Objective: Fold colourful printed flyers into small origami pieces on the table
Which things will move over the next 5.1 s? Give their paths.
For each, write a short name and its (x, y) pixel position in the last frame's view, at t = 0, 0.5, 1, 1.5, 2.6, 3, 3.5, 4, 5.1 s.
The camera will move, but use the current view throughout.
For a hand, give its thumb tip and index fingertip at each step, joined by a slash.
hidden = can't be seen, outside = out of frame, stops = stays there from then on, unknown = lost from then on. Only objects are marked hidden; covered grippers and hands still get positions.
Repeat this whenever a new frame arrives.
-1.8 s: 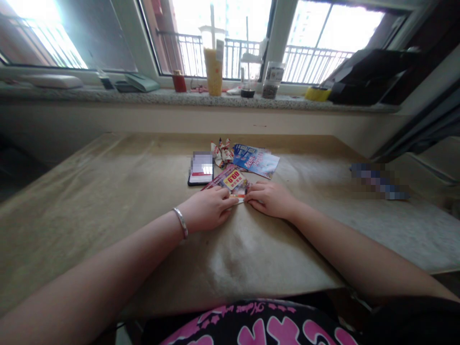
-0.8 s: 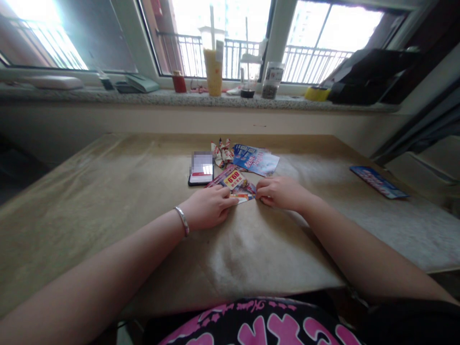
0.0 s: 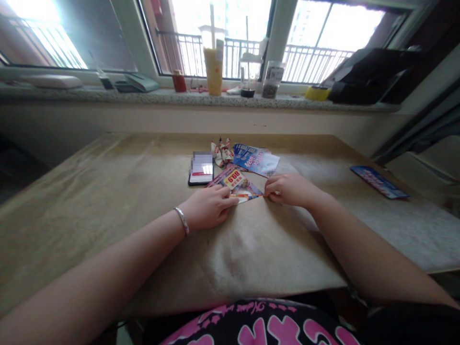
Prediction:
left hand: (229, 209)/(239, 203) (229, 208)/(239, 203) (230, 208)/(239, 203) (234, 209)/(245, 203) (219, 207)/(226, 214) (214, 206)/(223, 216) (208, 207)/(219, 217) (207, 207)/(217, 218) (227, 208)/(234, 205)
right hand: (273, 195)/(267, 199) (270, 192)/(265, 195) (254, 202)/(246, 206) (251, 203)/(244, 204) (252, 203)/(247, 205) (253, 203)/(248, 205) (253, 203)/(244, 205) (261, 199)/(252, 203) (273, 186)/(264, 189)

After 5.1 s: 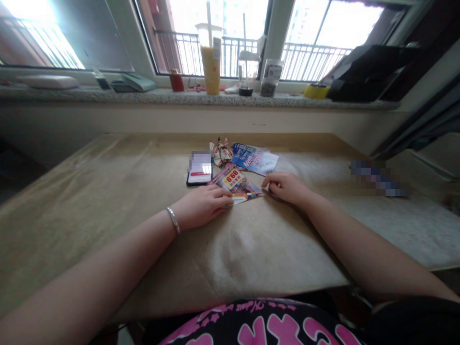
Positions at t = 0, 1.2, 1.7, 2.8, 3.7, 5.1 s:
colourful folded flyer with yellow price label: (236, 184) (250, 188) (250, 189) (243, 190) (244, 188) (251, 188)
left hand: (225, 208)/(233, 205) (231, 209)/(240, 207) (231, 213)/(241, 204) (231, 212)/(234, 202) (226, 201)/(239, 200) (227, 206)/(239, 197)
right hand: (272, 185)/(263, 189) (261, 182)/(264, 186) (264, 180)/(256, 175) (255, 197)/(252, 188) (255, 205)/(247, 204) (260, 191)/(263, 193)

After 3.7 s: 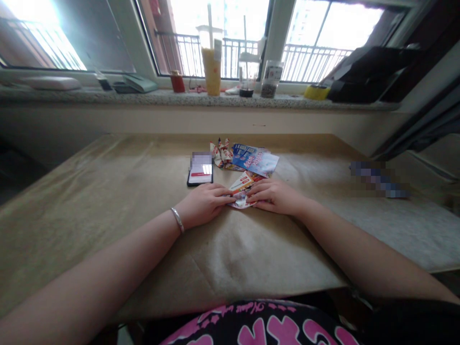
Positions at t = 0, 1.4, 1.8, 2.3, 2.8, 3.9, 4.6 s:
right hand: (254, 206)/(246, 205) (259, 192)/(262, 194) (260, 191)/(264, 192) (262, 190)/(266, 190) (263, 190)/(268, 191) (245, 196)/(246, 197) (244, 196)/(249, 196)

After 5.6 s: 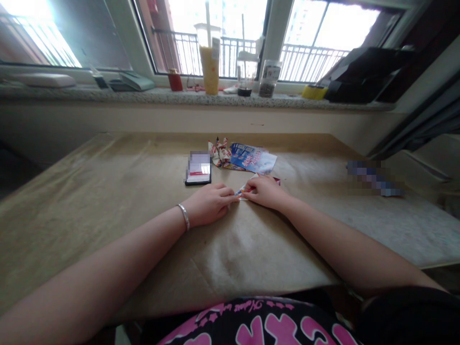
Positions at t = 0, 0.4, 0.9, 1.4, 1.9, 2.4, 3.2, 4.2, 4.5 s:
left hand: (227, 204)/(240, 201) (222, 204)/(234, 203) (218, 202)/(230, 205) (217, 202)/(231, 203) (223, 206)/(236, 206) (222, 207)/(236, 206) (221, 205)/(230, 209) (221, 205)/(232, 203) (218, 205)/(233, 203)
right hand: (242, 194)/(248, 195) (243, 195)/(248, 195) (244, 195)/(248, 195) (243, 195)/(246, 196) (241, 197)/(245, 198) (241, 196)/(245, 198) (241, 197)/(245, 198) (237, 196)/(240, 195) (239, 199)/(234, 202)

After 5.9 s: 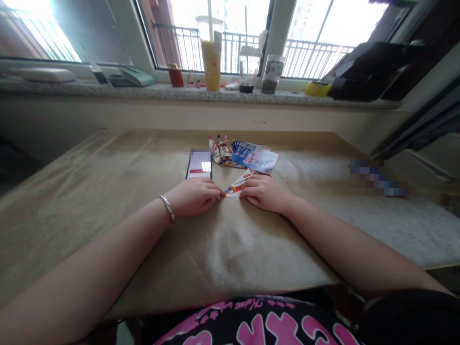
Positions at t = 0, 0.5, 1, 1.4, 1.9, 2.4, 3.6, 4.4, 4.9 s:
left hand: (213, 198)/(223, 201) (212, 199)/(223, 201) (212, 201)/(222, 203) (212, 200)/(222, 203) (211, 201)/(221, 203) (211, 201)/(220, 203) (213, 203)/(221, 208) (224, 202)/(236, 198) (227, 204)/(238, 203)
right hand: (245, 196)/(240, 200) (255, 196)/(249, 200) (253, 193)/(249, 197) (259, 191)/(256, 196) (266, 191)/(262, 195) (270, 191)/(266, 195) (257, 185)/(257, 180) (253, 186)/(248, 180) (258, 184)/(258, 188)

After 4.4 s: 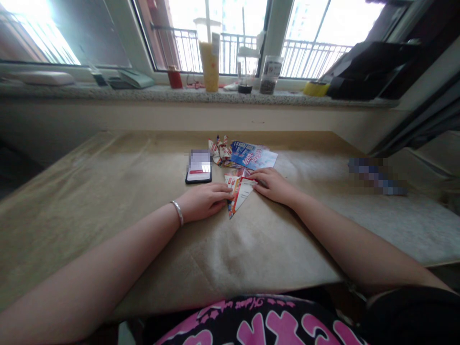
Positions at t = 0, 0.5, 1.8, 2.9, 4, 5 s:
left hand: (225, 203)/(236, 199) (228, 204)/(238, 203) (219, 194)/(228, 187) (215, 193)/(212, 196) (217, 187)/(210, 188) (213, 188)/(213, 189)
right hand: (253, 187)/(248, 180) (258, 184)/(258, 188) (250, 201)/(242, 186) (263, 193)/(256, 196) (252, 189)/(259, 186) (260, 189)/(260, 190)

